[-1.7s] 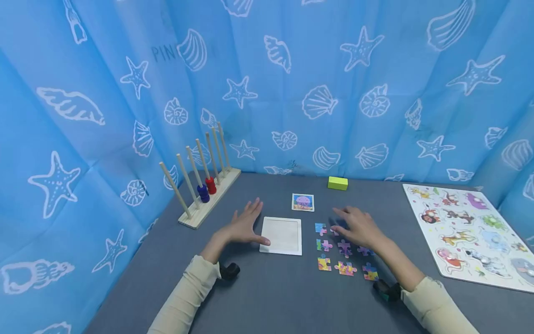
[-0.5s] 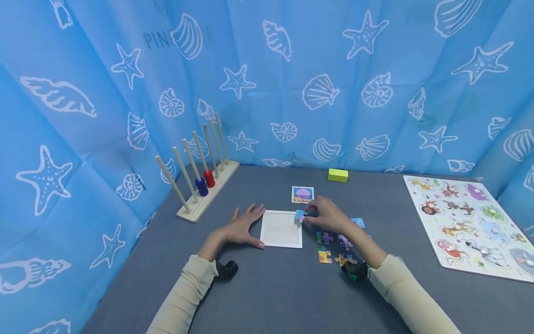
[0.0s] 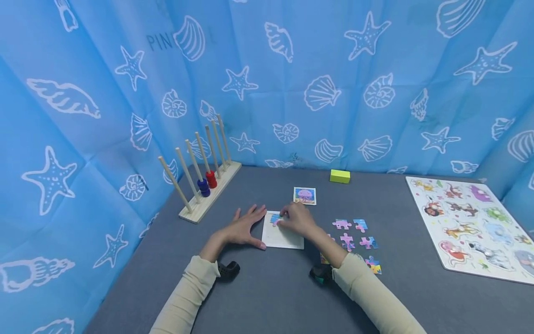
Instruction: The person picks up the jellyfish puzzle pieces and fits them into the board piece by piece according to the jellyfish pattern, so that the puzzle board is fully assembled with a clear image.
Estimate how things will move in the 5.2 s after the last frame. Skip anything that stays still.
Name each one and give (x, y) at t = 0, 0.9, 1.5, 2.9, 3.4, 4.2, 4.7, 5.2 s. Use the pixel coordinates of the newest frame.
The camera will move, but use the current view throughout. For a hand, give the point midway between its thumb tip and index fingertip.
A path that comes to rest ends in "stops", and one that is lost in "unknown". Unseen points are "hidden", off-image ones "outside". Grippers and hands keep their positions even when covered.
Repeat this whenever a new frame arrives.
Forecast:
pink jellyfish head puzzle piece: (341, 224) (341, 224) (341, 224) (340, 223) (315, 218) (284, 218) stops
right hand: (284, 220) (289, 209) (345, 212) (350, 225) (325, 221) (292, 220) stops

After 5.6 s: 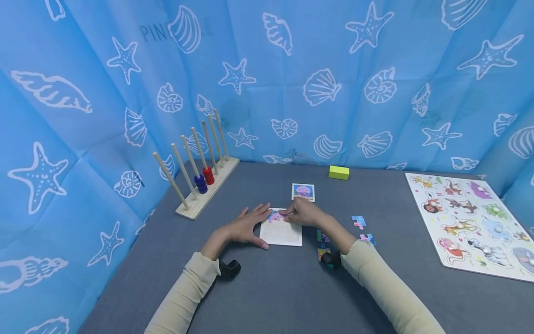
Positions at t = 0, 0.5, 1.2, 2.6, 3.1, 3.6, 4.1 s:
blue corner puzzle piece with pink tab: (359, 222) (359, 222) (359, 222) (355, 218) (306, 216) (295, 217) (293, 217)
right hand: (287, 217) (310, 210) (368, 221) (363, 220) (314, 219) (300, 218) (296, 218)

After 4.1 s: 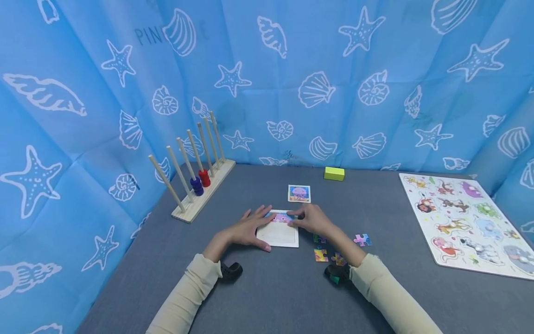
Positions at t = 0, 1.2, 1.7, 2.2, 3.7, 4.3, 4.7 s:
green and pink edge puzzle piece: (319, 238) (319, 238) (319, 238) (320, 236) (278, 226) (268, 225) (267, 225)
right hand: (292, 219) (295, 220) (314, 221) (328, 234) (285, 227) (275, 226) (275, 227)

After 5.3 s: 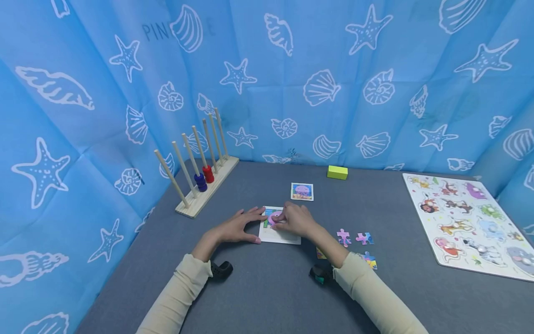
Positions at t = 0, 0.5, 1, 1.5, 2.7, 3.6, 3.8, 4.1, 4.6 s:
pink-purple tentacle puzzle piece: (343, 237) (343, 237) (343, 237) (344, 236) (306, 218) (281, 225) stops
right hand: (279, 224) (280, 224) (323, 220) (339, 234) (307, 222) (286, 224) (286, 225) (286, 224) (330, 213)

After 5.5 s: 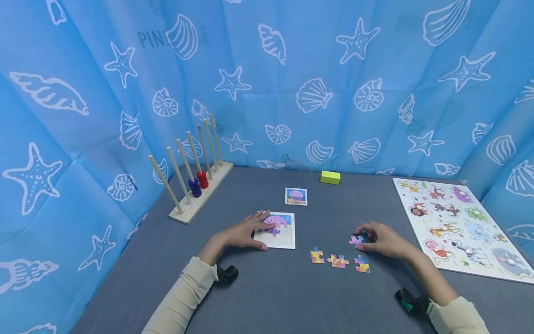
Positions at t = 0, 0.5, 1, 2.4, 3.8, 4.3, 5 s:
pink and blue edge puzzle piece: (357, 239) (357, 241) (325, 225) (286, 229) stops
right hand: (361, 240) (362, 243) (330, 227) (290, 228) (293, 227) (317, 236) (324, 257)

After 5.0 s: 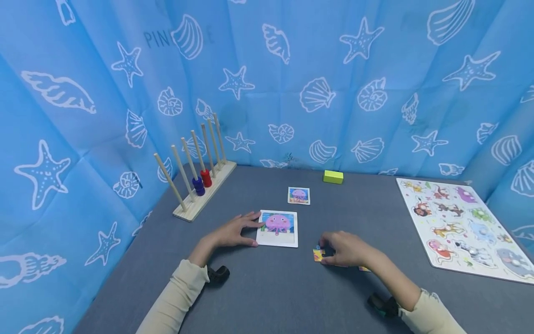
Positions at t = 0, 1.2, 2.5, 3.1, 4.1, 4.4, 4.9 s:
yellow-orange corner puzzle piece: (319, 255) (270, 236) stops
right hand: (326, 256) (277, 237) (270, 236) (271, 236) (339, 249) (349, 257) (350, 259)

